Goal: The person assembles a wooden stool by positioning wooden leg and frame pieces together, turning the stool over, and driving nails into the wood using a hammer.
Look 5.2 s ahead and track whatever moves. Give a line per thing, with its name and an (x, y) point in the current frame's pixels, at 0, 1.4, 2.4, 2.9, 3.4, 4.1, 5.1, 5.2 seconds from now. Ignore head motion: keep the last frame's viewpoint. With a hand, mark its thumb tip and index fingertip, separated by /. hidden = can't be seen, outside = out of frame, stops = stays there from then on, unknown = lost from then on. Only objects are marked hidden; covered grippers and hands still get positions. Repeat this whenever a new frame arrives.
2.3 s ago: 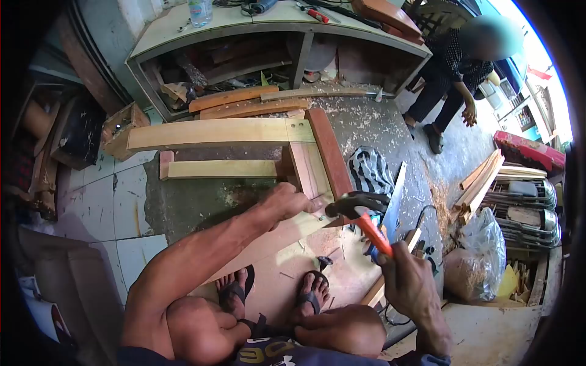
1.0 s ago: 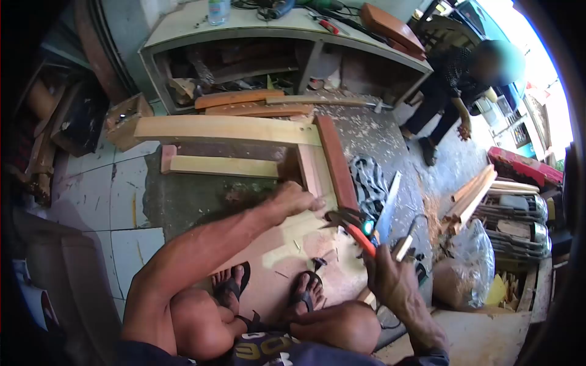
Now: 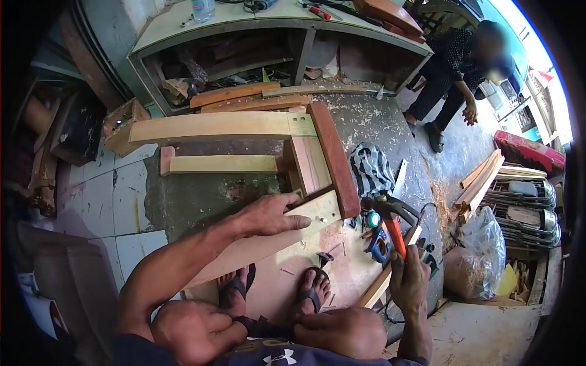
claw hammer with orange handle: (394, 231) (382, 230) (342, 266) (333, 266) (332, 270) (329, 274) (335, 268) (335, 267)
left hand: (307, 222)/(300, 210) (310, 206)/(296, 207) stops
right hand: (395, 254)/(399, 256) (383, 255)/(393, 251) (354, 278)/(364, 274) (347, 279)/(353, 273) (345, 283)/(352, 276) (342, 287)/(345, 278) (339, 282)/(344, 285) (339, 282)/(344, 285)

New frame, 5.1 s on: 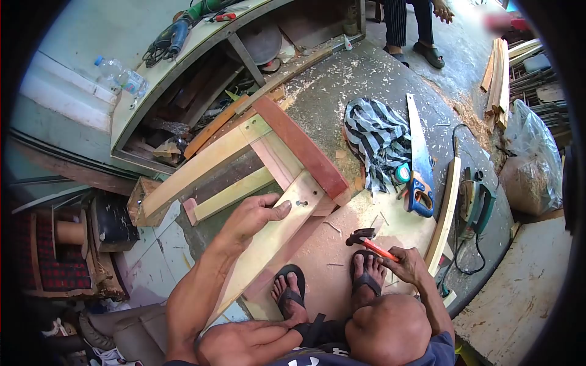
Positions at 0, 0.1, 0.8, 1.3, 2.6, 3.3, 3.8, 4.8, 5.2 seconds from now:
claw hammer with orange handle: (374, 247) (373, 246) (374, 248) (373, 255) (351, 194) (362, 195) (366, 198) (486, 190) (549, 195)
wooden stool: (256, 183) (255, 183) (257, 185) (247, 189) (250, 196) (246, 190) (246, 188) (248, 193) (245, 194)
left hand: (291, 208)/(294, 207) (291, 208)/(295, 207) (292, 205)/(295, 207) (292, 205)/(294, 206) (293, 212)/(289, 213) (268, 241)/(270, 237) (263, 239)/(265, 235) (267, 236)/(268, 232) (268, 237)/(268, 233)
right hand: (381, 261)/(390, 261) (381, 261)/(390, 261) (380, 262)/(389, 263) (380, 268)/(390, 267) (363, 219)/(378, 218) (365, 220)/(375, 217) (366, 221)/(377, 219) (422, 256)/(414, 231) (405, 261)/(410, 250)

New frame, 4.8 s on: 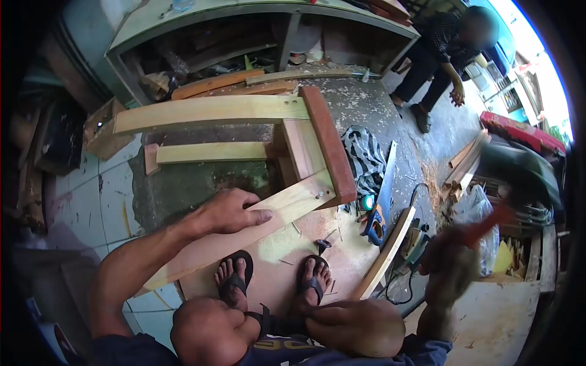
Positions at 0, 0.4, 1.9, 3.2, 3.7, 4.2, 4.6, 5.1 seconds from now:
claw hammer with orange handle: (490, 218) (514, 225) (402, 215) (357, 249) (351, 266) (351, 266) (351, 266) (342, 266)
wooden stool: (261, 165) (259, 165) (259, 164) (262, 160) (272, 155) (261, 151) (264, 160) (264, 160)
metal nail: hidden hidden hidden hidden hidden hidden (360, 229) (326, 175)
left hand: (271, 215)/(260, 211) (271, 216)/(260, 212) (272, 216)/(256, 212) (269, 216)/(257, 204) (313, 219)/(327, 176) (315, 216)/(328, 174) (360, 229)/(362, 210) (330, 182)/(327, 172)
right hand: (451, 246)/(436, 236) (430, 253)/(425, 249) (385, 247)/(394, 251) (359, 259)/(355, 275) (367, 218)/(366, 221) (362, 186)/(363, 189) (373, 234)/(372, 226) (337, 273)/(340, 273)

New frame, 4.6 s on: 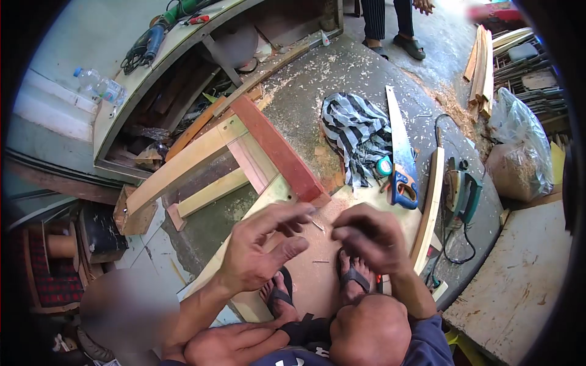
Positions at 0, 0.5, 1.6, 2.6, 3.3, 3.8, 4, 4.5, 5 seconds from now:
claw hammer with orange handle: (379, 279) (376, 249) (348, 186) hidden (410, 205) (558, 212) (346, 199) (397, 217) (475, 232)
wooden stool: (233, 185) (233, 185) (233, 185) (232, 194) stops
metal nail: (328, 225) (271, 182) (286, 188) (286, 190) hidden hidden hidden hidden hidden
left hand: (302, 236)/(302, 212) (269, 190)/(266, 181) (275, 201)/(275, 187) (265, 248)/(245, 227) (265, 248)/(245, 228) (264, 245)/(245, 223) (258, 235)/(238, 215) (260, 244)/(241, 222) (259, 244)/(242, 224)
right hand: (341, 229)/(337, 220) (373, 258)/(378, 256) (360, 242)/(366, 219) (484, 256)/(478, 264) (388, 239)/(391, 228) (403, 250)/(403, 250) (375, 241)/(384, 235) (370, 244)/(376, 248) (356, 248)/(364, 256)

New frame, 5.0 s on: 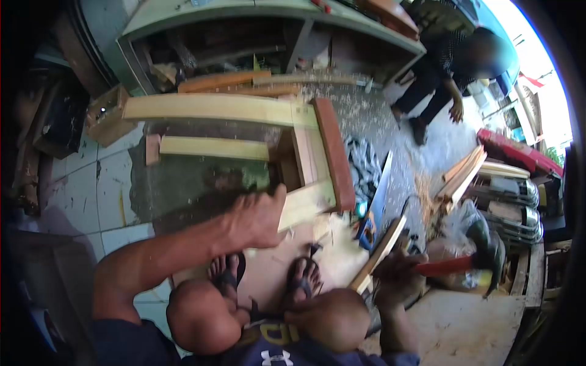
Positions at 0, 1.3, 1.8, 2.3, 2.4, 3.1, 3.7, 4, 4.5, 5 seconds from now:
claw hammer with orange handle: (447, 266) hidden hidden (348, 271) (348, 271) (348, 271) (345, 272) (345, 271) (311, 248) (309, 241)
wooden stool: (266, 165) (303, 164) (239, 182) (239, 193) (244, 194) (263, 209) (245, 200) stops
metal nail: hidden (345, 257) (334, 233) (315, 227) (315, 225) (306, 219) (279, 226) stops
left hand: (283, 225)/(272, 200) (281, 221)/(295, 199) (240, 246)/(247, 229) (254, 267)/(252, 251) (262, 265)/(259, 250) (270, 226)/(281, 205) (279, 225)/(281, 222) (276, 227)/(279, 223) stops
right hand: (374, 255)/(372, 264) (345, 262)/(352, 254) (335, 239)/(338, 240) (320, 227)/(318, 220) (317, 230)/(314, 223) (312, 224)/(310, 216) (333, 279)/(345, 276) (337, 276)/(346, 274) (313, 269)/(318, 258) (314, 262)/(318, 248)

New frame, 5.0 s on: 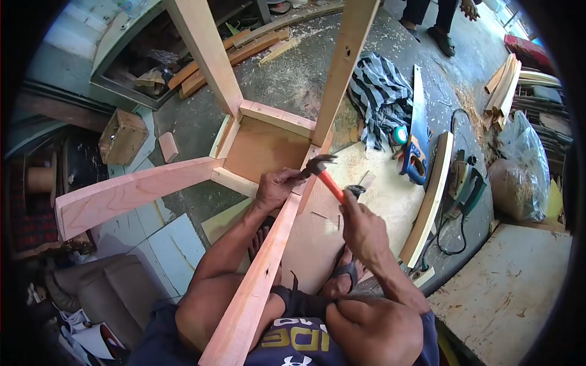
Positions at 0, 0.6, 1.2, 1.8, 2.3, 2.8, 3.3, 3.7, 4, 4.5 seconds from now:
claw hammer with orange handle: (331, 186) (342, 193) (392, 165) (397, 26) (425, 76) (350, 139) (358, 114) (356, 113) (346, 127) (359, 141)
wooden stool: (264, 157) (264, 157) (298, 149) (297, 119) (294, 128) (299, 112) (287, 111) (284, 110) stops
left hand: (299, 181)/(301, 176) (276, 193)/(277, 174) outside/(247, 356) outside/(259, 359) outside/(258, 361) (316, 364)/(315, 332) (319, 325)/(303, 280) (336, 323)/(312, 277) (356, 331)/(336, 294) (369, 324)/(361, 302)
right hand: (344, 211)/(346, 192) (355, 218)/(358, 200) (379, 180)/(381, 177) (384, 12)/(367, 13) (393, 93)/(387, 90) (372, 166)/(365, 142) (378, 148)/(372, 117) (376, 145)/(369, 116) (374, 154)/(364, 124) (375, 167)/(362, 142)

